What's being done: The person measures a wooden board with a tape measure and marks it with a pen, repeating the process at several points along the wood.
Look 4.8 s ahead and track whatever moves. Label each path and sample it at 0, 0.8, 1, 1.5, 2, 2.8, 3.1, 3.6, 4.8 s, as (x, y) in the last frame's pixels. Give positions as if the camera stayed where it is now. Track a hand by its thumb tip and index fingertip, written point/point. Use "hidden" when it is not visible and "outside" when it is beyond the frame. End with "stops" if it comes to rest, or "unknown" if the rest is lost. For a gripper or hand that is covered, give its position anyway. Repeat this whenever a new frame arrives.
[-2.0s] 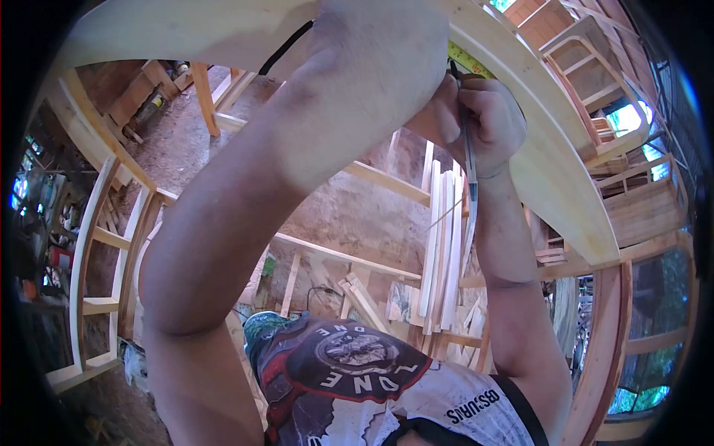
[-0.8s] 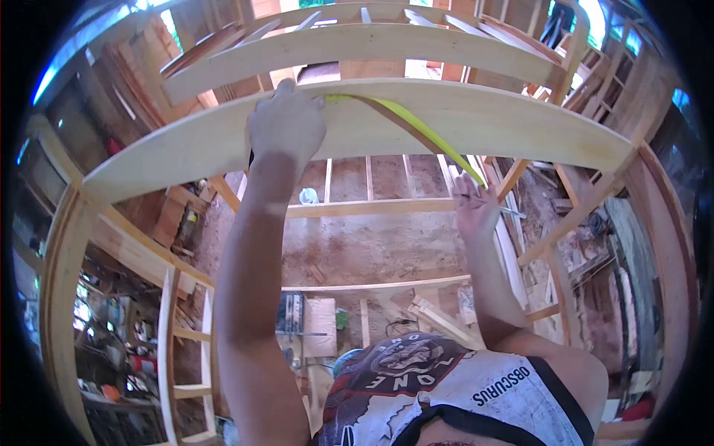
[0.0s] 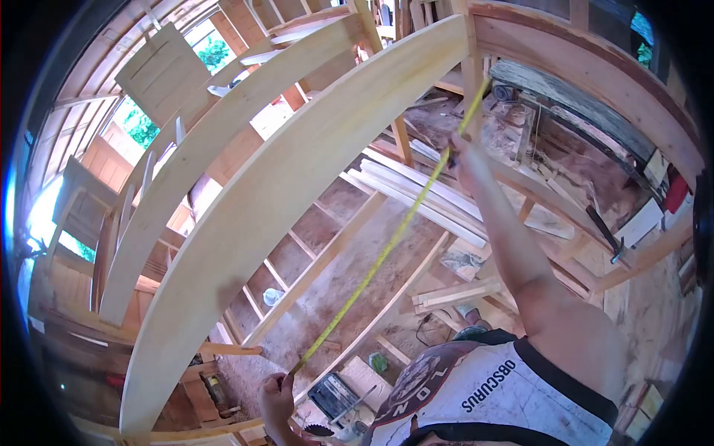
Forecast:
yellow tape measure: (385, 252) (388, 84) (385, 81) (379, 84) (373, 79) (387, 67) (387, 69) (395, 64) (377, 75)
clear blue ballpoint pen: hidden (448, 38) (448, 39) (445, 39) (445, 40) (458, 52) (455, 54) (480, 52) (450, 71)
left hand: (287, 375)/(284, 378) (257, 222)/(243, 223) (261, 213)/(253, 216) (263, 198)/(255, 206) (257, 182)/(248, 190) (252, 191)/(242, 197) (255, 193)/(243, 201) stops
right hand: (455, 128)/(451, 129) (427, 46)/(434, 58) (424, 45)/(431, 56) (424, 45)/(423, 55) (429, 43)/(422, 56) (439, 39)/(444, 29) (437, 41)/(443, 31) (468, 39)/(456, 30) (420, 63)/(430, 59)

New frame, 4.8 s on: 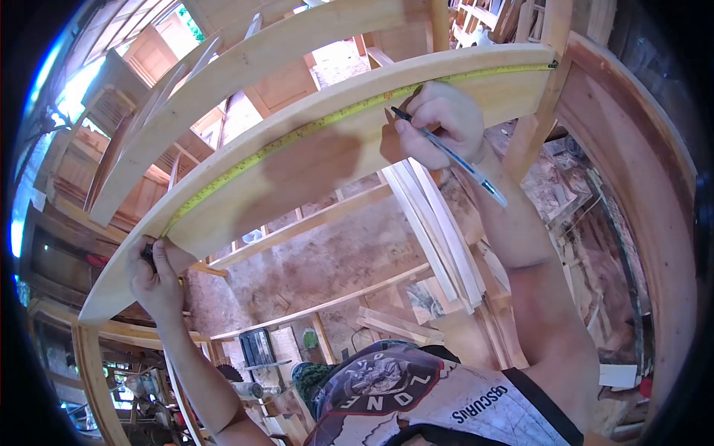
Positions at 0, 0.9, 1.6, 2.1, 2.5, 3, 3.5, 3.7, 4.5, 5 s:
yellow tape measure: (318, 124) (323, 121) (323, 120) (324, 118) (327, 115) (327, 114) (327, 114) (328, 115) (301, 128) (260, 151)
clear blue ballpoint pen: (448, 154) (448, 155) (439, 157) (435, 154) (434, 152) (435, 152) (435, 154) (437, 155) (458, 135) (462, 119)
right hand: (404, 119)/(420, 121) (400, 113)/(422, 120) (394, 115)/(417, 126) (392, 111)/(412, 121) (391, 111)/(412, 120) (392, 111)/(413, 121) (390, 113)/(412, 122) (392, 114)/(413, 122) (408, 96)/(416, 83) (408, 84)/(414, 70)

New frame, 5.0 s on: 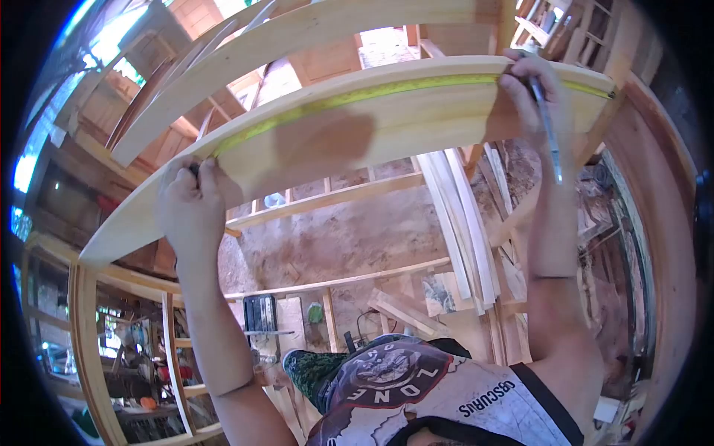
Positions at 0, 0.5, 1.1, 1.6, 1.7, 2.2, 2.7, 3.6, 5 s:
yellow tape measure: (368, 94) (310, 112) (285, 117) (344, 100) (368, 94) (380, 96) (379, 92) (306, 111) (397, 86)
clear blue ballpoint pen: (546, 119) (548, 119) (555, 120) (531, 118) (522, 131) (523, 135) (526, 130) (532, 134) (528, 136)
left hand: (207, 160)/(202, 178) (193, 170)/(181, 181) (178, 175)/(169, 184) (177, 178)/(168, 183) (180, 177)/(170, 183) (186, 182)/(178, 191) (181, 177)/(174, 184) (191, 167)/(178, 183) (196, 164)/(181, 175)
right hand: (506, 77)/(514, 67) (512, 74)/(519, 69) (514, 73)/(521, 67) (508, 74)/(523, 71) (506, 77)/(521, 78) (506, 79)/(520, 78) (513, 77)/(523, 76) (512, 73)/(522, 71) (520, 82)/(538, 80)

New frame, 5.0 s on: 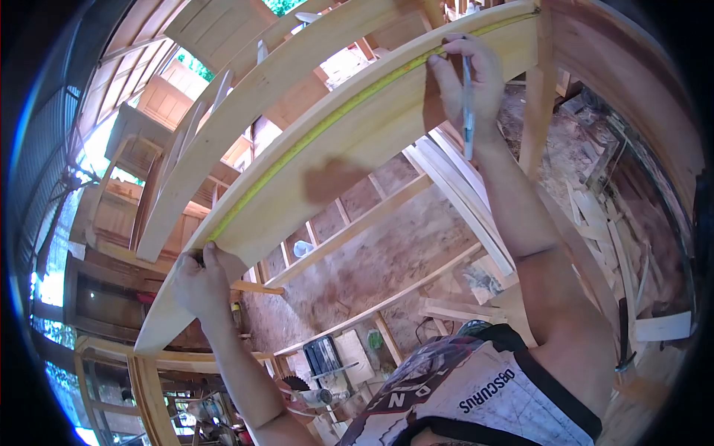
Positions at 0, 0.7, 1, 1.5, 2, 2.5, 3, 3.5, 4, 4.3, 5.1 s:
yellow tape measure: (329, 120) (284, 162) (254, 189) (236, 205) (225, 224) (221, 229) (219, 232) (231, 215) (394, 304) (379, 364) (375, 372)
clear blue ballpoint pen: (466, 103) (431, 195) (308, 243) (293, 228) (288, 235) (284, 239) stops
left hand: (208, 242)/(199, 254) (207, 245)/(201, 253) (207, 241)/(203, 251) (207, 238)/(206, 248) (203, 248)/(202, 257) (200, 248)/(202, 256) (198, 249)/(202, 256) (208, 243)/(206, 251) (352, 350)/(345, 353) (373, 408)/(370, 409) (372, 397)/(371, 401)
right hand: (434, 58)/(448, 47) (380, 155)/(380, 149) (266, 229)/(266, 227) (250, 217)/(258, 214) (242, 220)/(254, 220) (242, 218)/(258, 222) (242, 220)/(256, 224) (243, 226)/(249, 223) (245, 216)/(251, 217) stops

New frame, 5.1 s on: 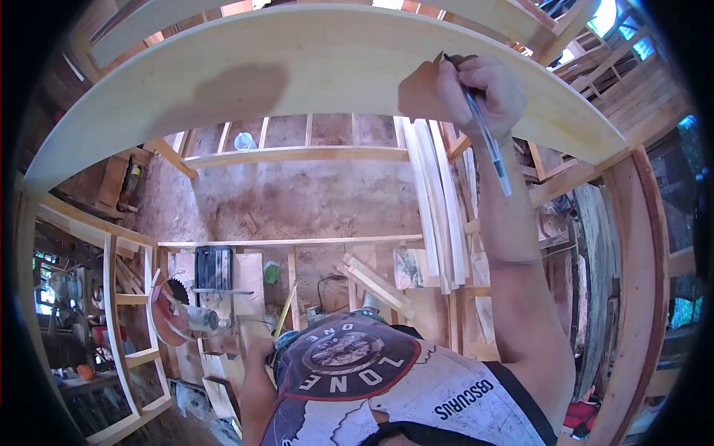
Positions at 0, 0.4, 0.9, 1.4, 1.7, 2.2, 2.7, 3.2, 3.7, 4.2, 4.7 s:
yellow tape measure: (284, 312) (286, 317) (266, 335) (278, 373) (254, 381) (245, 374) (209, 375) (236, 378) (203, 347) (188, 327) (202, 360)
clear blue ballpoint pen: (481, 123) (494, 140) (369, 7) (446, 39) (445, 46) (460, 49) (474, 52) (487, 55) hidden hidden hidden
left hand: (275, 341)/(270, 344) (276, 343)/(272, 348) (270, 348)/(266, 351) (291, 381)/(296, 384) (259, 391)/(260, 392) (243, 381)/(247, 387) (211, 383)/(218, 388) (232, 381)/(232, 387) (194, 354)/(196, 357) (186, 326)/(184, 324) (197, 368)/(202, 371)
right hand: (444, 60)/(466, 75) (460, 71)/(475, 85) outside outside outside outside/(465, 3) outside outside (419, 9)/outside (197, 328)/(197, 315) (164, 39)/(199, 31)

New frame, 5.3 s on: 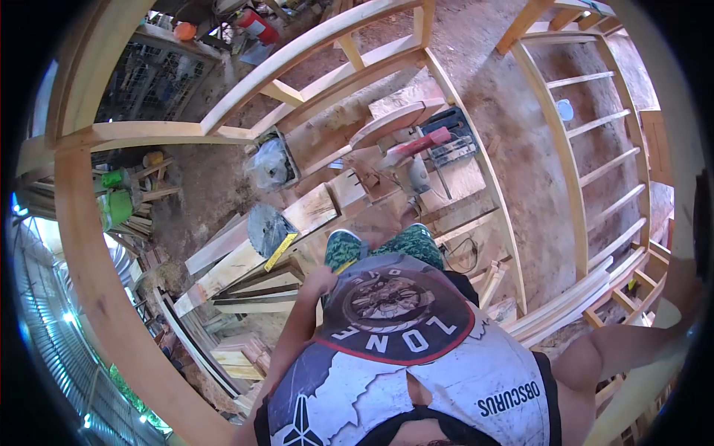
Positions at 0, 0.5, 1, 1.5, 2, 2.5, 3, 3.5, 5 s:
yellow tape measure: (341, 269) (306, 296) (302, 209) (325, 121) (405, 56) (485, 145) (678, 185) hidden hidden
clear blue ballpoint pen: hidden hidden hidden hidden (631, 272) (519, 212) (636, 390) (648, 383) hidden
left hand: (334, 273)/(328, 275) (305, 294)/(307, 297) (290, 215)/(279, 212) (319, 113)/(313, 109) (393, 48)/(383, 51) (469, 120)/(458, 101) outside unknown

